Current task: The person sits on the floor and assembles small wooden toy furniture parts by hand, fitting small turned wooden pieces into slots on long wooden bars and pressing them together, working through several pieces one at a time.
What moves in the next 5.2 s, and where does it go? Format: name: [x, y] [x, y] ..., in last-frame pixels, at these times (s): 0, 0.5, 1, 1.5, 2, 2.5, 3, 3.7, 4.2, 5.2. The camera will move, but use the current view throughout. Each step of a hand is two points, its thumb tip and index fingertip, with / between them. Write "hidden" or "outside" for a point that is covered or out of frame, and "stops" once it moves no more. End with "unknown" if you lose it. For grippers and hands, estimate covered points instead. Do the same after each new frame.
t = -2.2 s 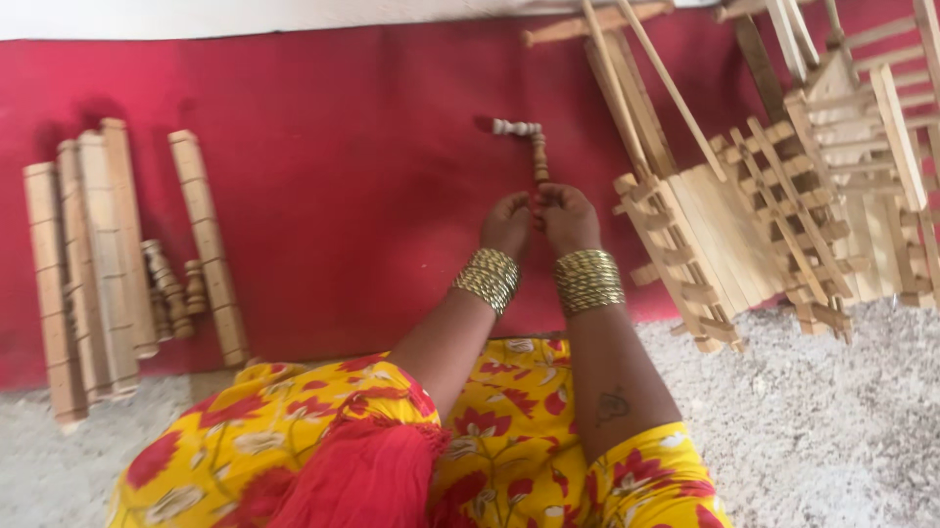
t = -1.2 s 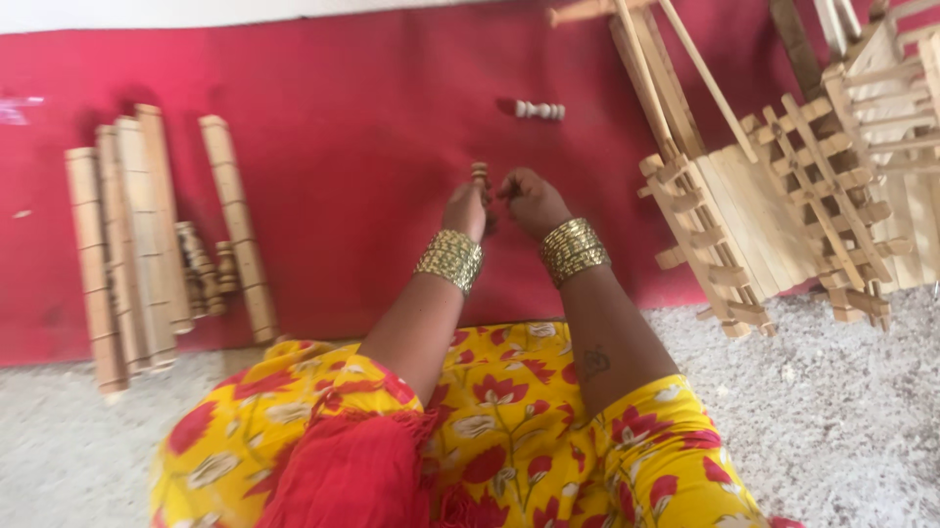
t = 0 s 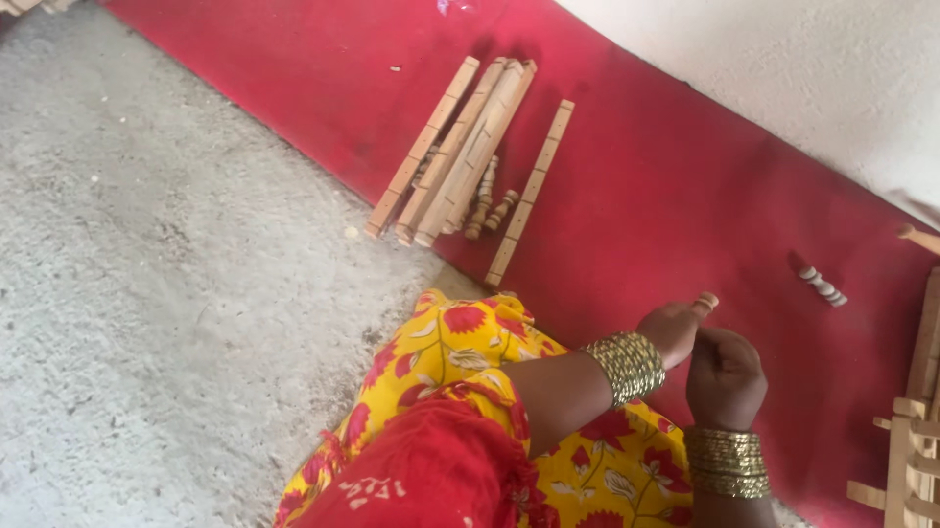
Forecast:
brown turned wooden spindle: [696, 318] [673, 308] [668, 302] [664, 296] [675, 334] [651, 304] [668, 331] [680, 329] [675, 321] [668, 302]
left hand: [709, 290]/[703, 308] [674, 299]/[694, 292] [672, 284]/[690, 288] [660, 279]/[674, 287] [684, 306]/[689, 336] [653, 277]/[663, 298] [680, 324]/[674, 356] [682, 326]/[684, 356] [675, 303]/[685, 337] [672, 283]/[678, 311]
right hand: [701, 336]/[702, 335] [682, 342]/[682, 336] [670, 339]/[671, 326] [663, 325]/[667, 310] [705, 317]/[707, 297] [686, 325]/[684, 313] [694, 309]/[697, 302] [711, 314]/[703, 306] [672, 319]/[692, 297] [684, 321]/[684, 312]

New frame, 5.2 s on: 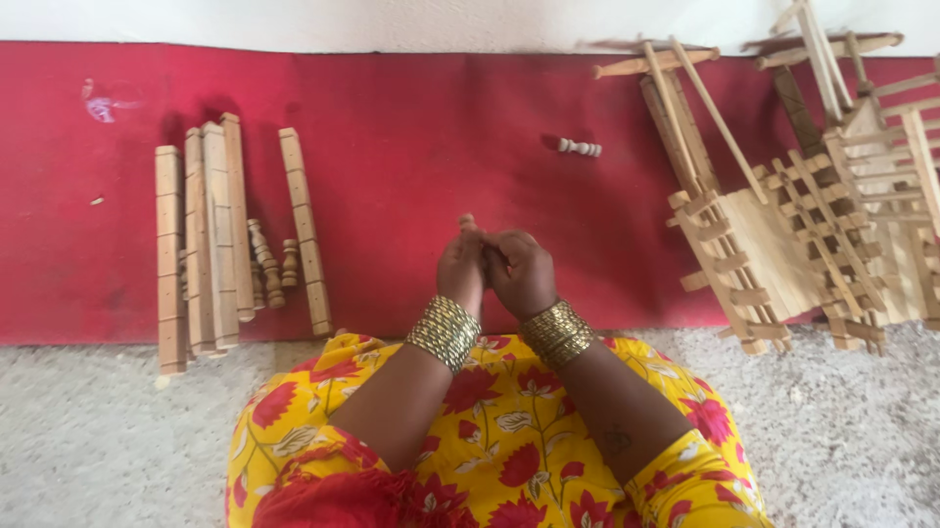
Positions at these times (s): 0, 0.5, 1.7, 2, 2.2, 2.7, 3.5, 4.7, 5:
brown turned wooden spindle: [472, 239] [494, 252] [474, 234] [495, 250] [486, 241] [503, 255] [501, 257] [503, 232] [498, 234]
left hand: [466, 221]/[489, 238] [482, 232]/[498, 240] [464, 227]/[480, 225] [482, 235]/[502, 249] [472, 229]/[491, 243] [501, 234]/[514, 249] [496, 236]/[512, 251] [497, 245]/[497, 219] [499, 235]/[499, 236]
right hand: [488, 247]/[483, 240] [500, 241]/[496, 236] [486, 254]/[477, 243] [507, 234]/[505, 228] [498, 247]/[494, 234] [516, 227]/[517, 219] [516, 227]/[508, 220] stops

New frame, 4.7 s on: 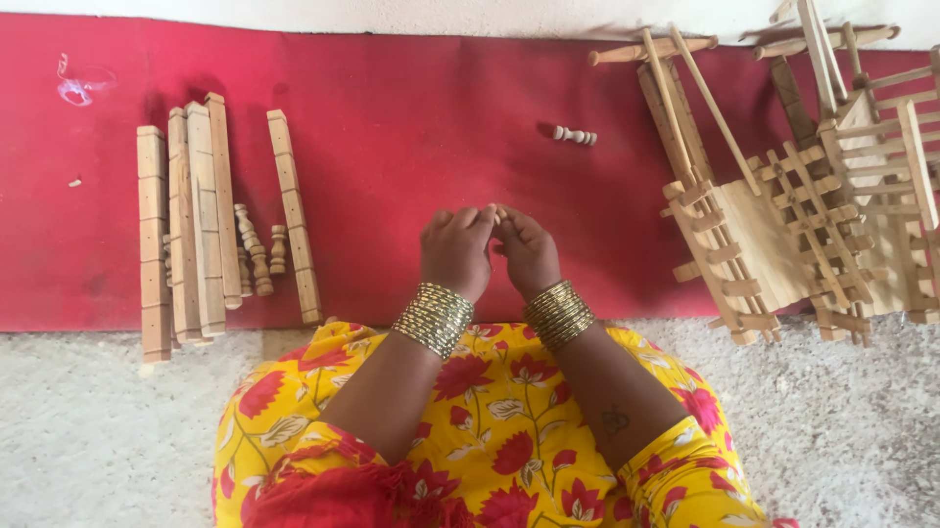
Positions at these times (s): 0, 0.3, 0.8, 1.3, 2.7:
brown turned wooden spindle: [496, 220] [491, 223] [493, 224] [486, 224] [456, 228]
left hand: [490, 233]/[490, 207] [492, 223]/[492, 225] [499, 235]/[499, 223] [495, 231]/[491, 210] [429, 199]/[456, 212]
right hand: [504, 221]/[495, 206] [505, 220]/[500, 205] [509, 220]/[509, 212] [500, 222]/[500, 214] [474, 242]/[473, 235]

